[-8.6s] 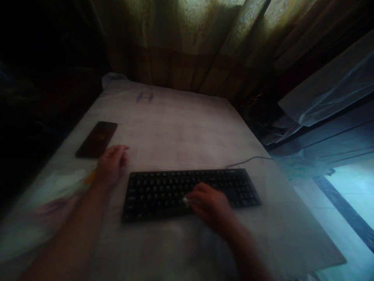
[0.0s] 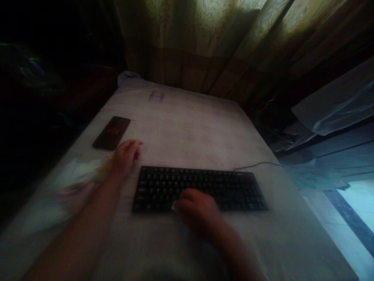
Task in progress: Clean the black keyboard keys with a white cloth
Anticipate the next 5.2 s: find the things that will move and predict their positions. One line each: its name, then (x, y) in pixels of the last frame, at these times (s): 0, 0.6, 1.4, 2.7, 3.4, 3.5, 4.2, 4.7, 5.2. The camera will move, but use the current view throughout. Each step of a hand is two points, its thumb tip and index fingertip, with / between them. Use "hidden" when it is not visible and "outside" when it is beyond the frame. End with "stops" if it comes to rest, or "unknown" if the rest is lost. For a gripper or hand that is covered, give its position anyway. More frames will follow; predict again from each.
small white cloth: (174, 206) (155, 208) hidden (258, 180) (228, 170) (218, 168) (209, 168) (210, 175) (218, 171)
black wired keyboard: (199, 189) (199, 189) (199, 189) (202, 190) (193, 182) (188, 182) (186, 179) stops
left hand: (139, 143)/(141, 145) (139, 143)/(142, 145) (139, 143)/(141, 146) (154, 168)/(156, 163) (194, 195)/(193, 168) (197, 204)/(200, 170) stops
right hand: (180, 206)/(178, 210) (160, 207)/(159, 212) (136, 205)/(137, 210) (262, 180)/(255, 178) (234, 169)/(229, 168) (223, 166)/(218, 162) (212, 174)/(207, 172) (215, 182)/(208, 179) (225, 178)/(214, 172)

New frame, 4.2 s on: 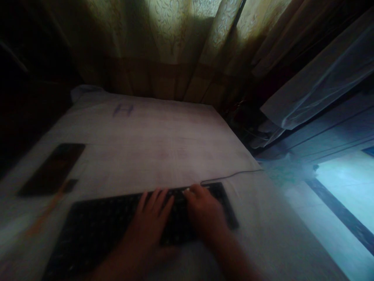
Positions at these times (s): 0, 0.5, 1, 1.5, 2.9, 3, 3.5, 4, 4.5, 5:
small white cloth: (187, 190) (189, 200) (195, 196) (198, 183) (189, 193) (187, 194) (198, 196) (201, 203) (193, 195) (197, 215)
left hand: (172, 245)/(174, 200) (174, 245)/(174, 200) (174, 246)/(175, 199) (173, 244)/(175, 199) (173, 243)/(174, 199) (173, 242)/(174, 199) (175, 241)/(175, 199) (175, 242)/(176, 198) (174, 243)/(175, 199) (177, 239)/(177, 203)
right hand: (190, 198)/(185, 197) (194, 209)/(186, 206) (203, 204)/(191, 197) (206, 188)/(195, 183) (195, 200)/(185, 195) (193, 201)/(185, 196) (205, 206)/(195, 200) (209, 211)/(197, 205) (200, 206)/(189, 199) (205, 226)/(193, 222)

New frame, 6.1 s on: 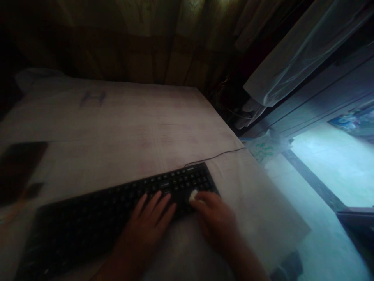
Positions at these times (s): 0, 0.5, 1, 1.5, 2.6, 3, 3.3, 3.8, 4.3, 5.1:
small white cloth: (193, 196) (183, 195) (189, 207) (178, 196) (188, 206) (199, 194) (197, 194) (201, 201) (206, 170) (202, 165)
left hand: (158, 222)/(176, 207) (158, 222)/(174, 207) (164, 222)/(174, 207) (167, 223)/(172, 204) (166, 223)/(172, 205) (167, 222)/(173, 205) (167, 221)/(173, 205) (167, 221)/(173, 205) (173, 223)/(185, 207) (187, 217)/(196, 207)
right hand: (205, 209)/(190, 202) (193, 207)/(181, 204) (200, 221)/(185, 216) (186, 207)/(174, 204) (198, 218)/(185, 215) (209, 204)/(196, 198) (206, 204)/(194, 199) (211, 213)/(198, 208) (212, 172)/(206, 171) (207, 166)/(202, 165)

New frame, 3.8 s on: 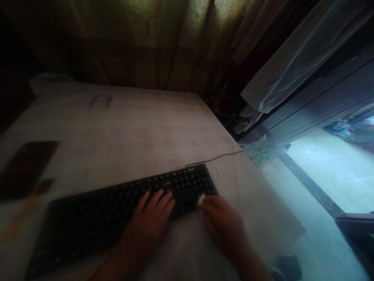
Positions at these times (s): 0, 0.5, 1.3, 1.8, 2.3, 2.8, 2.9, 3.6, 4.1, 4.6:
small white cloth: (201, 200) (206, 171) (202, 166) (206, 170) (201, 160) (206, 167) (207, 170) (203, 168) (207, 177) (209, 182)
left hand: (170, 218)/(175, 203) (175, 219)/(186, 204) (188, 215)/(196, 206) (186, 214)/(196, 207) (189, 213)/(196, 206) stops
right hand: (211, 211)/(198, 206) (212, 172)/(205, 171) (207, 168)/(202, 166) (210, 171)/(205, 169) (207, 160)/(202, 160) (209, 169)/(205, 168) (211, 171)/(207, 170) (208, 171)/(202, 170) (212, 178)/(206, 179) (216, 184)/(208, 185)

